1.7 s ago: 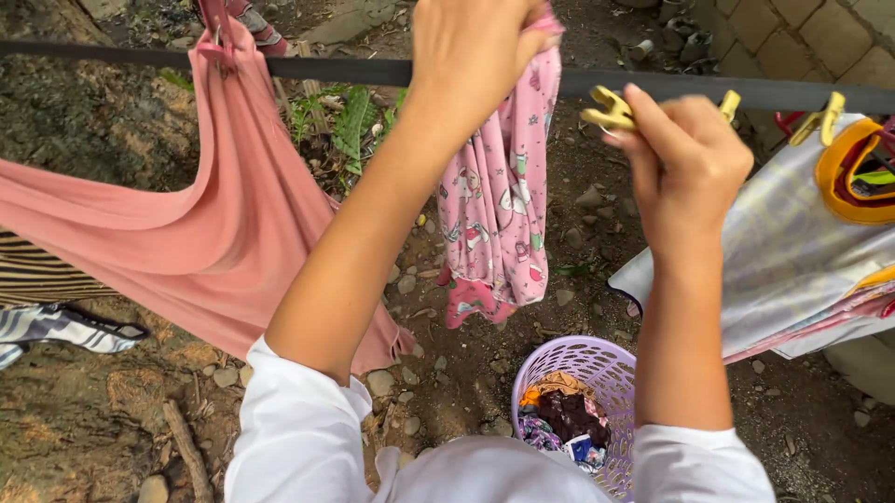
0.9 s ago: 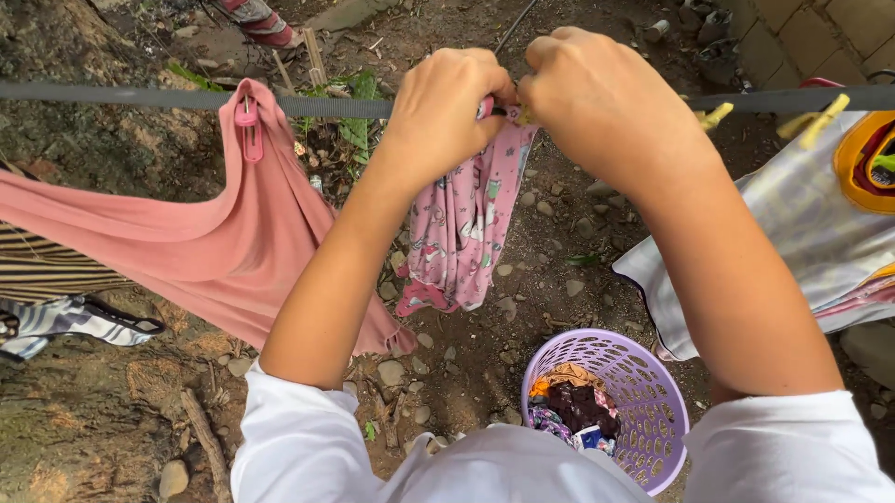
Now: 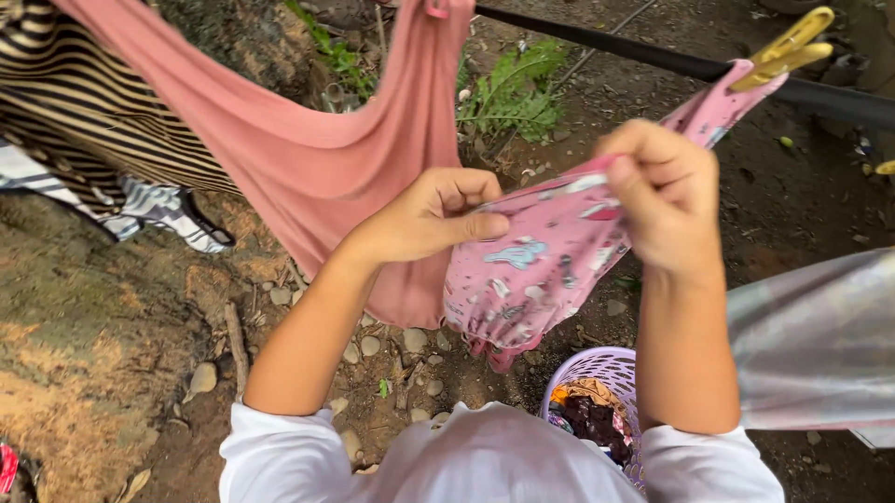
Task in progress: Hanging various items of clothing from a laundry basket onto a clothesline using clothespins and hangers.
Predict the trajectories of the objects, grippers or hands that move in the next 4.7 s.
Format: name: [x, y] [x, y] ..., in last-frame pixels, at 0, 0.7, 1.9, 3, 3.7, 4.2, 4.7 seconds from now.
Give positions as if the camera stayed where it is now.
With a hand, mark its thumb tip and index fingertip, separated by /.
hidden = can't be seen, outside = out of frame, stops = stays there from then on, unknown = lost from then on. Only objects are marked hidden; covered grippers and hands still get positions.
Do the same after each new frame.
pink cartoon-print garment: [545, 258] [567, 253] [524, 243] [538, 225] [545, 236] [440, 234] [440, 234]
pink clothespin: [436, 7] hidden [421, 70] [440, 90] [399, 139] hidden hidden
left hand: [502, 230]/[497, 226] [444, 260]/[443, 255] [415, 161]/[409, 162] [426, 137]/[423, 89] [452, 122]/[435, 106] [458, 165]/[426, 78] [476, 364]/[475, 356]
right hand: [602, 166]/[597, 180] [626, 211]/[627, 238] [459, 41]/[471, 41] [466, 81]/[475, 65] [449, 97]/[469, 89] [493, 186]/[581, 115] [564, 381]/[563, 375]

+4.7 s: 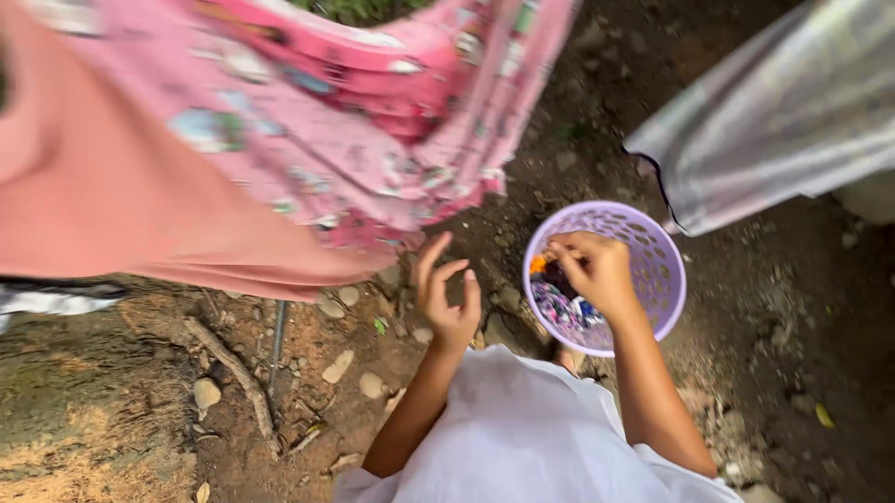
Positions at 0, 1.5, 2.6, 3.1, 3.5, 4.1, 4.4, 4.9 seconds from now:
dark brown garment: [562, 277] [586, 244] [642, 235] [689, 208] [670, 230] [713, 188] [659, 260] [668, 239]
left hand: [468, 270]/[464, 263] [585, 294]/[567, 266] [609, 251]/[617, 226] [704, 227]/[690, 179] [655, 229]/[634, 197] [636, 272]/[624, 256] [646, 230]/[648, 241] [687, 272]/[667, 232]
right hand: [560, 245]/[557, 240] [605, 270]/[596, 263] [679, 236]/[679, 228] [692, 229]/[691, 211] [717, 223]/[724, 227] [843, 150]/[828, 156] [715, 241]/[710, 197] [694, 233]/[679, 239]

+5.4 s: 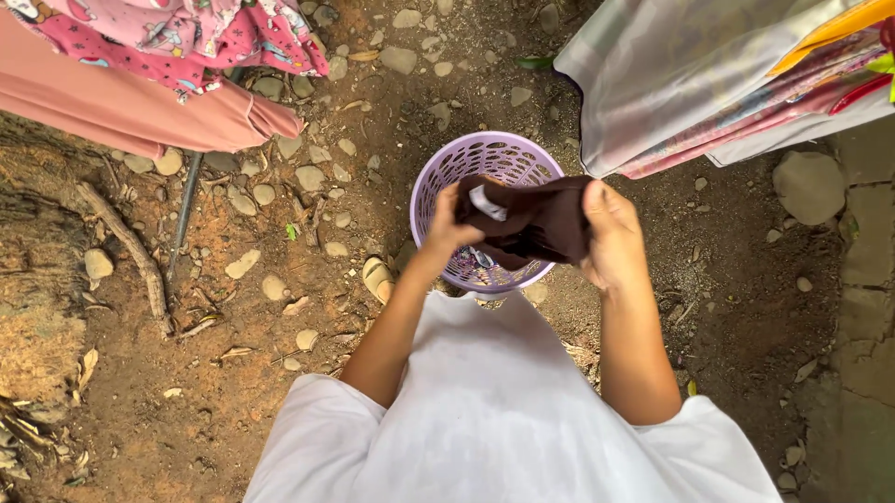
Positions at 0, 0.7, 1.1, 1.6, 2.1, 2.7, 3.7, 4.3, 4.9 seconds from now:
dark brown garment: [529, 221] [527, 228] [523, 274] [479, 175] [476, 190] [519, 193] [505, 117] [412, 128] [474, 189]
left hand: [477, 230]/[460, 186] [444, 219]/[473, 205] [521, 246]/[542, 267] [410, 231]/[404, 207] [470, 189]/[472, 167] [424, 216]/[421, 199] [316, 89]/[319, 73] [127, 87]/[125, 64] [576, 8]/outside
right hand: [598, 184]/[565, 192] [607, 233]/[611, 223] [525, 227]/[534, 197] [588, 206]/[573, 193] [551, 209]/[527, 161] [634, 191]/[633, 195] [711, 144]/[718, 139] [717, 136]/[727, 130] outside

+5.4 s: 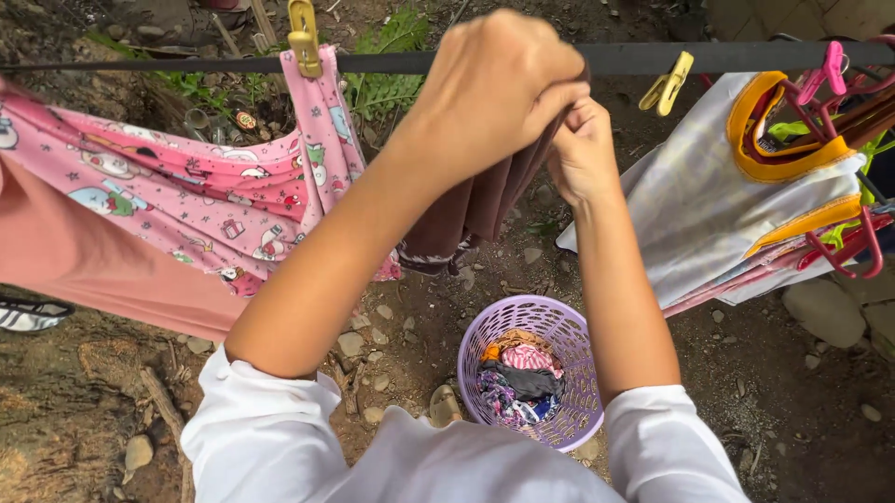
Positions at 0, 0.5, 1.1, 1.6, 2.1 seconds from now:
dark brown garment: [468, 203] [483, 188] [455, 180] [468, 191] [455, 236]
yellow clothespin: [523, 100] [531, 112] [505, 72] [526, 68] [555, 62]
left hand: [579, 87]/[559, 77] [507, 69]/[472, 63] [496, 81]/[468, 82] [493, 16]/[472, 29] [415, 212]/[430, 174]
right hand: [534, 113]/[536, 95] [525, 129]/[529, 101] [529, 90]/[538, 82] [523, 93]/[512, 61] [366, 124]/[350, 23]

